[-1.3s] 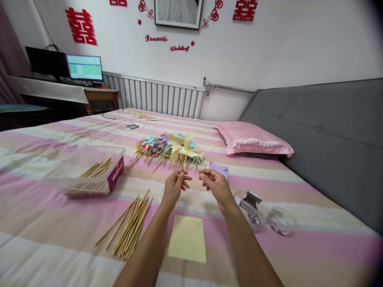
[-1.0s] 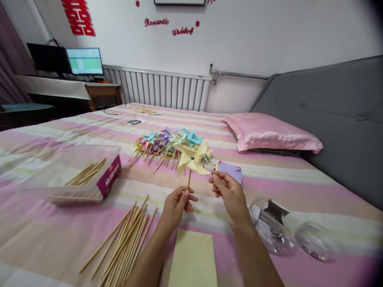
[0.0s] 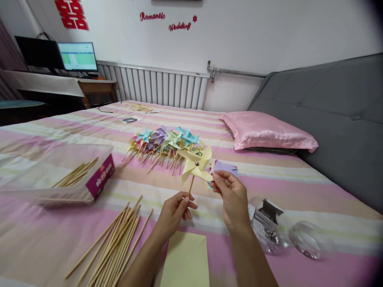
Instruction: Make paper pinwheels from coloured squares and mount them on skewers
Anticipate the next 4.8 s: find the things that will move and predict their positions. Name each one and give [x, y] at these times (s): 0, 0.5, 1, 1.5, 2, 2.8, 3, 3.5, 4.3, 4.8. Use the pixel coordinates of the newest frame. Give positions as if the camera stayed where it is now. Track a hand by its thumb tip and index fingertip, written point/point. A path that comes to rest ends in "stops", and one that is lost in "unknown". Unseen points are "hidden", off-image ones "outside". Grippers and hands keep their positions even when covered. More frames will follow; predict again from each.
yellow paper pinwheel on a skewer: [196, 165] [201, 167] [204, 169] [184, 160] [184, 160] [204, 142] [198, 138] [189, 140] [193, 144] [192, 145]
left hand: [191, 197]/[193, 201] [191, 199]/[194, 202] [192, 199]/[195, 202] [187, 194]/[189, 194] [189, 197]/[191, 199] [180, 199]/[182, 196] stops
right hand: [215, 173]/[216, 173] [217, 173]/[218, 167] [220, 173]/[219, 164] [218, 174]/[222, 164] [183, 191]/[182, 192] [197, 169]/[199, 170] [195, 161]/[196, 162] [191, 157]/[191, 158] [193, 160]/[195, 161] [195, 159]/[198, 158]

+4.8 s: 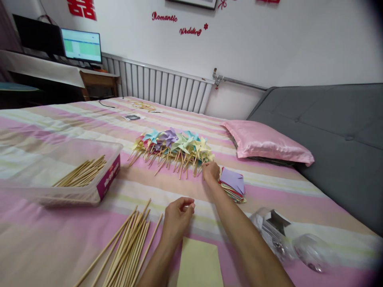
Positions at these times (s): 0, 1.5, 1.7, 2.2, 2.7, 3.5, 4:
yellow paper square: [200, 264] [205, 272] [209, 231] [207, 217] [205, 218] [204, 221] [206, 221]
left hand: [194, 205]/[194, 203] [200, 202]/[197, 199] [199, 201]/[196, 199] [197, 206]/[194, 200] [199, 205]/[197, 202] [204, 216]/[200, 204] [208, 211]/[205, 208]
right hand: [204, 164]/[206, 163] [216, 260]/[209, 240] [223, 221]/[217, 216] [218, 213]/[216, 200] [205, 236]/[207, 220] [210, 217]/[203, 199] [210, 211]/[206, 199]

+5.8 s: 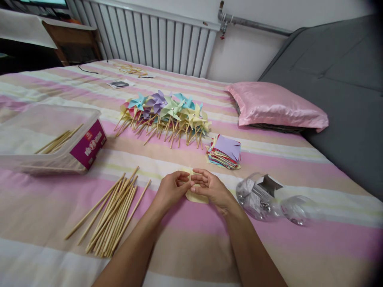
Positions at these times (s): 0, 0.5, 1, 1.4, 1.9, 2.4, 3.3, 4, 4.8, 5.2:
yellow paper square: [194, 188] [194, 189] [194, 189] [194, 189] [195, 188] [195, 189] [195, 188] [193, 183] [230, 164] [214, 174]
left hand: [194, 182]/[190, 176] [194, 182]/[189, 176] [192, 181]/[191, 177] [193, 180]/[193, 177] [195, 183]/[193, 178] [196, 183]/[194, 179] [195, 184]/[193, 179] [183, 185]/[186, 182] [181, 182]/[182, 177] [189, 166]/[192, 164]
right hand: [190, 189]/[193, 171] [190, 191]/[192, 171] [190, 191]/[192, 172] [191, 190]/[192, 172] [194, 175]/[196, 171] [193, 178]/[196, 172] [193, 180]/[196, 172] [198, 180]/[200, 171] [242, 165]/[244, 155] [217, 167]/[220, 160]

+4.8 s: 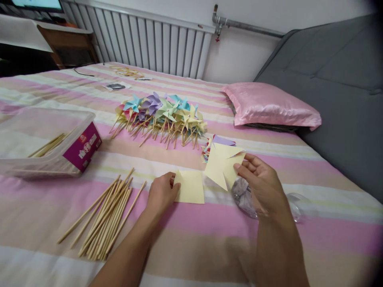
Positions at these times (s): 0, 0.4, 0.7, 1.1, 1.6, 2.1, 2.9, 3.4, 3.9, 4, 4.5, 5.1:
yellow paper square: [223, 164] [208, 174] [182, 184] [182, 170] [185, 174] [187, 173] [188, 181] [178, 169] [183, 172] [184, 175] [191, 178] [189, 182]
left hand: [177, 183]/[177, 178] [182, 167]/[187, 165] [173, 162]/[194, 169] [171, 166]/[184, 162] [173, 166]/[186, 163] [173, 164]/[185, 161] [189, 177]/[190, 173] [176, 168]/[176, 163] [180, 170]/[182, 167] [178, 169]/[181, 167] [184, 174]/[187, 177] [188, 179]/[192, 177]
right hand: [234, 164]/[236, 154] [210, 167]/[213, 160] [183, 179]/[184, 168] [167, 197]/[168, 167] [196, 173]/[200, 153] [202, 170]/[202, 164] [205, 169]/[204, 163] [200, 179]/[195, 169] [192, 187]/[185, 184] [192, 187]/[187, 185] [198, 180]/[199, 186] [196, 181]/[201, 187]

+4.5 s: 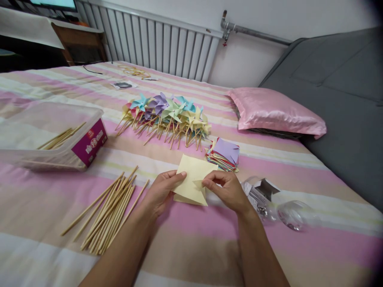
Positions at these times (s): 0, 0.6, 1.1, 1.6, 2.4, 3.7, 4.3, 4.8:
yellow paper square: [195, 179] [193, 182] [192, 184] [192, 184] [188, 177] [195, 188] stops
left hand: [189, 174]/[192, 177] [192, 179]/[196, 178] [194, 181]/[198, 177] [198, 185]/[198, 177] [193, 178]/[192, 173] [198, 187]/[194, 187] [197, 185]/[195, 184] [197, 186]/[196, 184]
right hand: [202, 181]/[203, 187] [200, 182]/[204, 188] [198, 184]/[203, 190] [198, 185]/[203, 190] [195, 176]/[195, 173] [196, 185]/[195, 176] [196, 181]/[197, 173] [195, 181]/[196, 174]

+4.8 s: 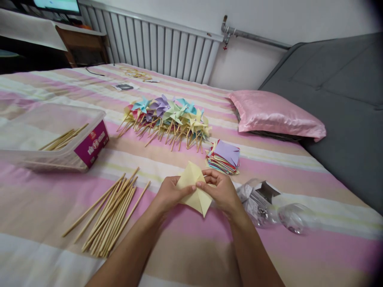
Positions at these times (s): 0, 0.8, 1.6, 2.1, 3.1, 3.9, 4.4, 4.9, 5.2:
yellow paper square: [196, 188] [189, 180] [193, 186] [191, 184] [190, 182] [190, 182] [190, 183] [189, 177] [194, 180]
left hand: [199, 187]/[197, 186] [187, 179]/[189, 176] [193, 184]/[196, 181] [193, 183]/[195, 183] [194, 182]/[192, 182] [195, 183]/[194, 182] [195, 182]/[194, 182] [191, 175]/[191, 175] [195, 179]/[195, 183]
right hand: [197, 183]/[198, 176] [207, 189]/[200, 180] [203, 200]/[197, 197] [198, 195]/[196, 196] [193, 182]/[196, 186] [194, 182]/[198, 187] [193, 183]/[198, 188] [193, 179]/[198, 169] [198, 178]/[198, 177]

